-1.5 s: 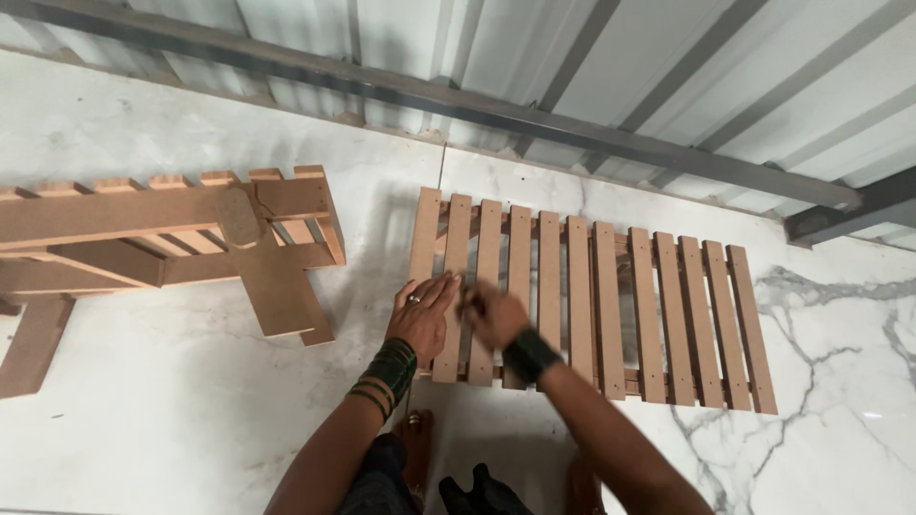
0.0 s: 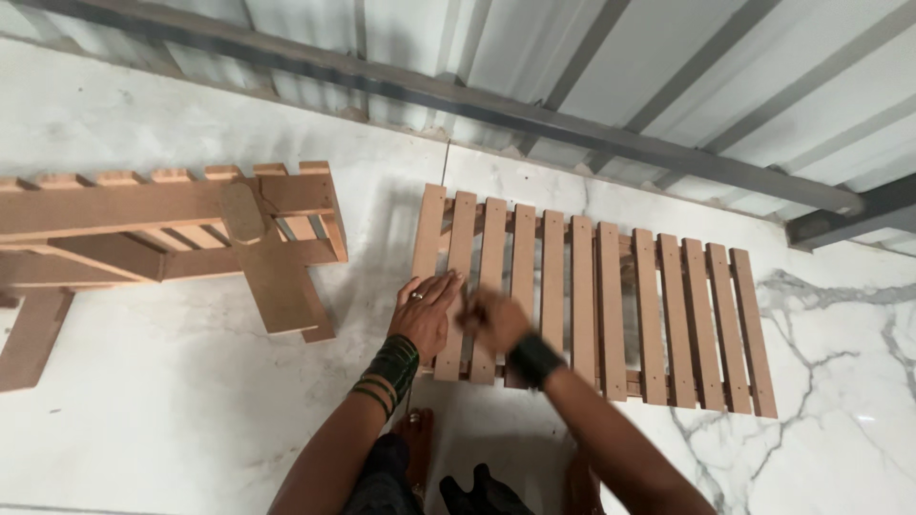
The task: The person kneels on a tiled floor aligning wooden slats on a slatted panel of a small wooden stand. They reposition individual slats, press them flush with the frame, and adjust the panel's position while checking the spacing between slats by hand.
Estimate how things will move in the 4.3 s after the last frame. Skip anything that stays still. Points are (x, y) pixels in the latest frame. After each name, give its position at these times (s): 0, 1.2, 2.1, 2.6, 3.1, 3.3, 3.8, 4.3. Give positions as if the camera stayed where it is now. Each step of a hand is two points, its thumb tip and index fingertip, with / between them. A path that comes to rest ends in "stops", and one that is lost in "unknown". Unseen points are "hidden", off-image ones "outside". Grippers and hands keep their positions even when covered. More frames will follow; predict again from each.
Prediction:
small dark piece of sandpaper: (468, 313) (469, 310) (481, 317) (454, 237) (449, 273) (447, 280) (439, 278) (441, 246)
left hand: (437, 314)/(457, 275) (432, 318)/(455, 275) (414, 302)/(416, 248) (408, 304)/(413, 259) stops
right hand: (463, 317)/(473, 308) (465, 320)/(475, 307) (473, 329)/(480, 316) (453, 244)/(456, 238) (447, 290)/(451, 272) (446, 290)/(447, 276) (435, 288)/(444, 283) (442, 258)/(444, 250)

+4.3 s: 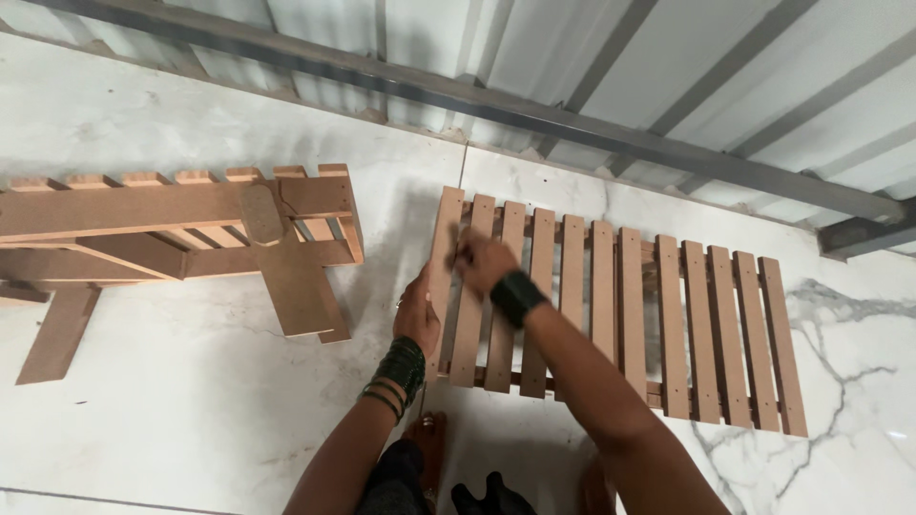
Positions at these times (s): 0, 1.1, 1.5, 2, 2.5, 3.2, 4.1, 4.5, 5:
small dark piece of sandpaper: (458, 249) (455, 301) (458, 302) (447, 346) (481, 371) (633, 341) hidden hidden hidden
left hand: (424, 304)/(426, 261) (428, 304)/(431, 258) (429, 302)/(430, 257) (426, 305)/(424, 260) (421, 293)/(421, 251) (456, 349)/(454, 310) (440, 351)/(414, 322) (434, 372)/(409, 343) (432, 376)/(408, 341)
right hand: (459, 261)/(461, 252) (451, 309)/(459, 299) (453, 314)/(458, 303) (449, 371)/(446, 349) (493, 395)/(489, 358) (629, 357)/(654, 337) (422, 327)/(404, 318) (445, 228)/(429, 223) (428, 329)/(418, 323)

